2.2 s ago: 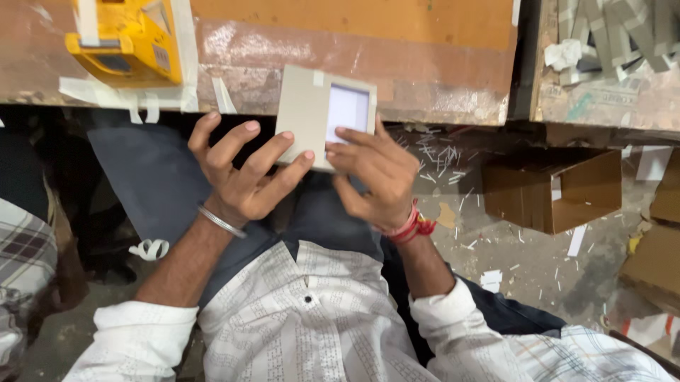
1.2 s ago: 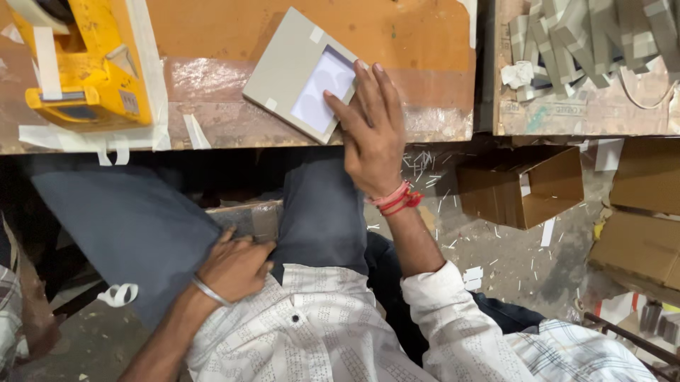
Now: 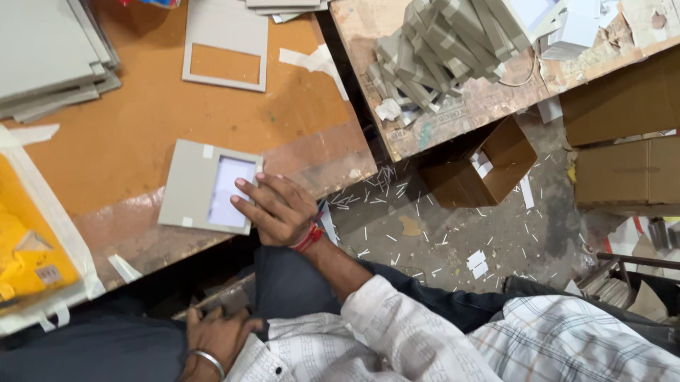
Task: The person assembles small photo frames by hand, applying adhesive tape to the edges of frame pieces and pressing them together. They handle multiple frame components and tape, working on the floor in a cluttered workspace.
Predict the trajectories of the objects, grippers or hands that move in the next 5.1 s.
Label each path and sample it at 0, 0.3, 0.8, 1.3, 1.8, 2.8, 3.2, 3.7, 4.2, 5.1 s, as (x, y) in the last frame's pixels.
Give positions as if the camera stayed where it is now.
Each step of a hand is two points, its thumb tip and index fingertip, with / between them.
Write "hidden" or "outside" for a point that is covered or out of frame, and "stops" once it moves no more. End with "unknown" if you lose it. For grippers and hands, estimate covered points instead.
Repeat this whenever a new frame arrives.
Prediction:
taped grey cardboard photo frame: (210, 187) (194, 184) (332, 115) outside outside outside stops
left hand: (257, 319)/(246, 313) (242, 278)/(236, 284) (245, 268)/(242, 271) (251, 266)/(248, 266) (250, 269)/(247, 270) (264, 339)/(255, 323) (245, 317)/(243, 322) (249, 274)/(236, 263) (241, 275)/(227, 266) (241, 274)/(229, 268)
right hand: (256, 204)/(234, 195) (237, 231)/(227, 219) (321, 164)/(331, 174) outside outside (230, 322)/(215, 328) (237, 328)/(212, 332) (218, 339)/(195, 341) (210, 371)/(196, 351) (215, 370)/(200, 354)

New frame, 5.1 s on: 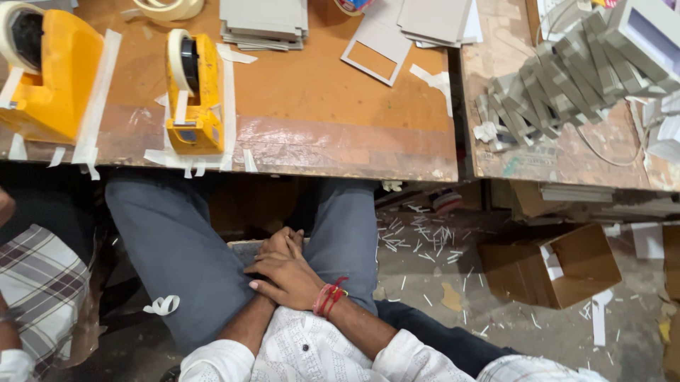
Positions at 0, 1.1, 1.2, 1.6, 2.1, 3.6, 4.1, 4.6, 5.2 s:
unfolded grey cardboard frame blank with window: (263, 13) (263, 13) (263, 13) (263, 13) (263, 13) outside outside outside outside
left hand: (302, 235)/(294, 228) (310, 228)/(304, 225) (311, 228)/(304, 223) (303, 257)/(306, 232) (295, 265)/(302, 237) (323, 258)/(317, 230) (323, 252)/(319, 227) stops
right hand: (254, 287)/(248, 272) (294, 220)/(300, 216) (294, 221)/(299, 216) (294, 217)/(299, 214) (297, 196)/(303, 194) (263, 26)/outside outside outside (283, 16)/outside

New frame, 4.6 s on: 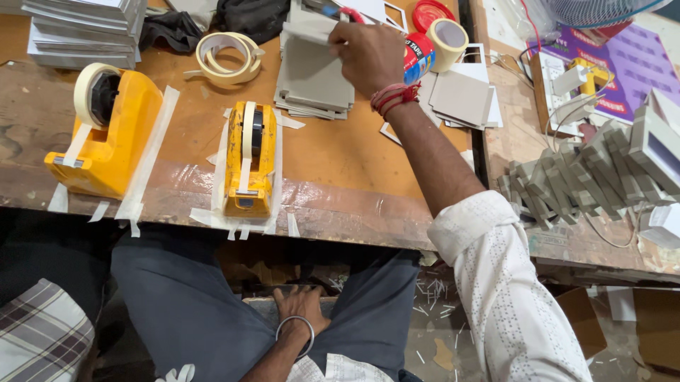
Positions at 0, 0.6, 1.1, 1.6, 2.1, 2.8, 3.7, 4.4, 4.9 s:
unfolded grey cardboard frame blank with window: (324, 25) (317, 59) (318, 53) (343, 41) (351, 206) (323, 203) (325, 225) (343, 223) (359, 224)
left hand: (325, 322)/(321, 295) (325, 323)/(322, 295) (324, 324)/(323, 298) (324, 322)/(322, 294) (310, 284)/(309, 278) (300, 272)/(306, 272) (295, 262)/(293, 247) (318, 252)/(320, 234) outside
right hand: (341, 47)/(335, 47) (328, 104)/(329, 82) (329, 96)/(328, 89) (371, 86)/(369, 78) (363, 274)/(361, 269) (331, 281)/(339, 268) (376, 265)/(379, 243) (357, 284)/(351, 280) (363, 274)/(362, 265)

